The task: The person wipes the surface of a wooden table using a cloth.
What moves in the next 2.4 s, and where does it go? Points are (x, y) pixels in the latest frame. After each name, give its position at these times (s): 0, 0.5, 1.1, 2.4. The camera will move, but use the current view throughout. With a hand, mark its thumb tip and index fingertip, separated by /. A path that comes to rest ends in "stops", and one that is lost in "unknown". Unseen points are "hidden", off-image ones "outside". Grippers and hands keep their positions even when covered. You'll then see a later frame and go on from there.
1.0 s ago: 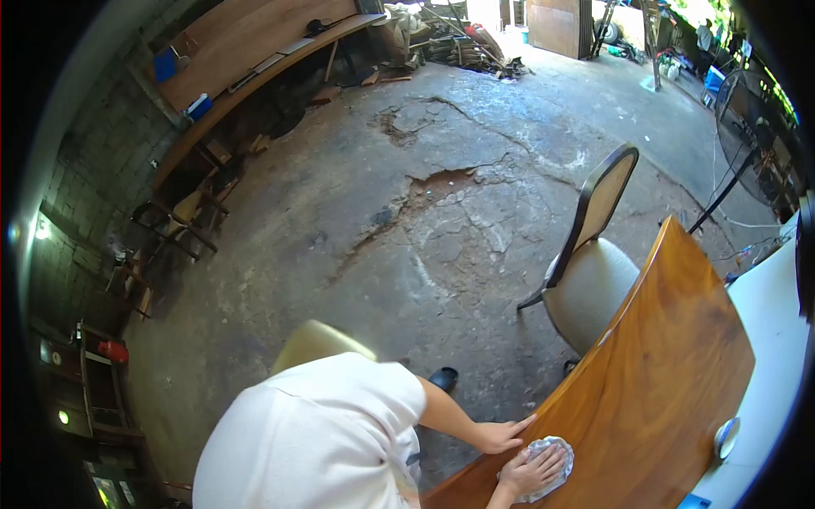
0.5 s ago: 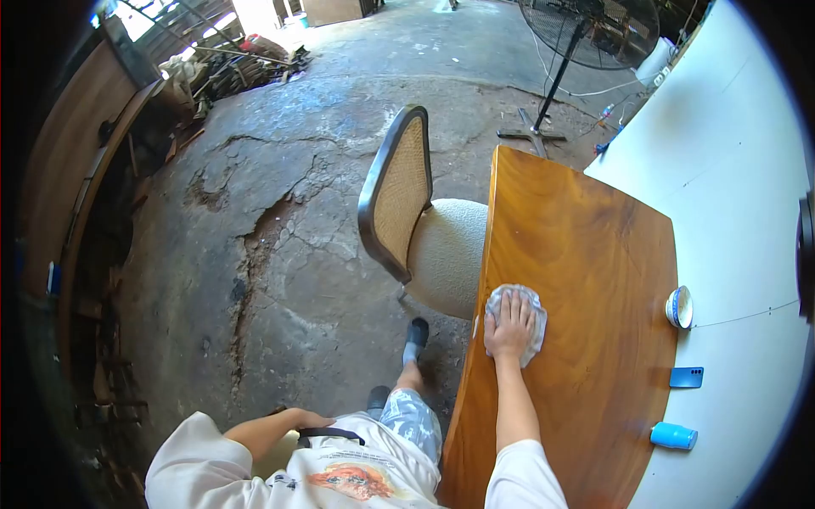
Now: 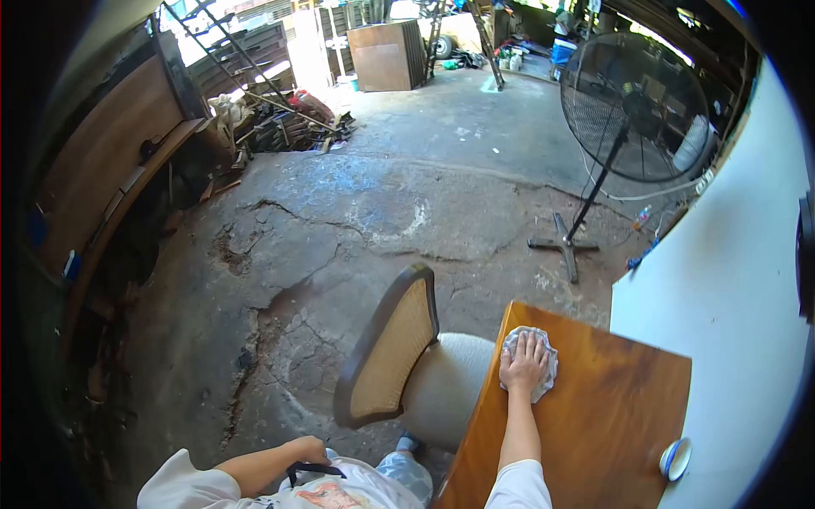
white-grey wiping cloth: (530, 361) hidden hidden (144, 238)
left hand: (333, 464)/(324, 461) (313, 424)/(312, 426) (192, 373)/(195, 374) (109, 322)/(111, 325)
right hand: (510, 350)/(527, 333) (479, 351)/(500, 341) (238, 306)/(246, 308) (142, 242)/(146, 241)

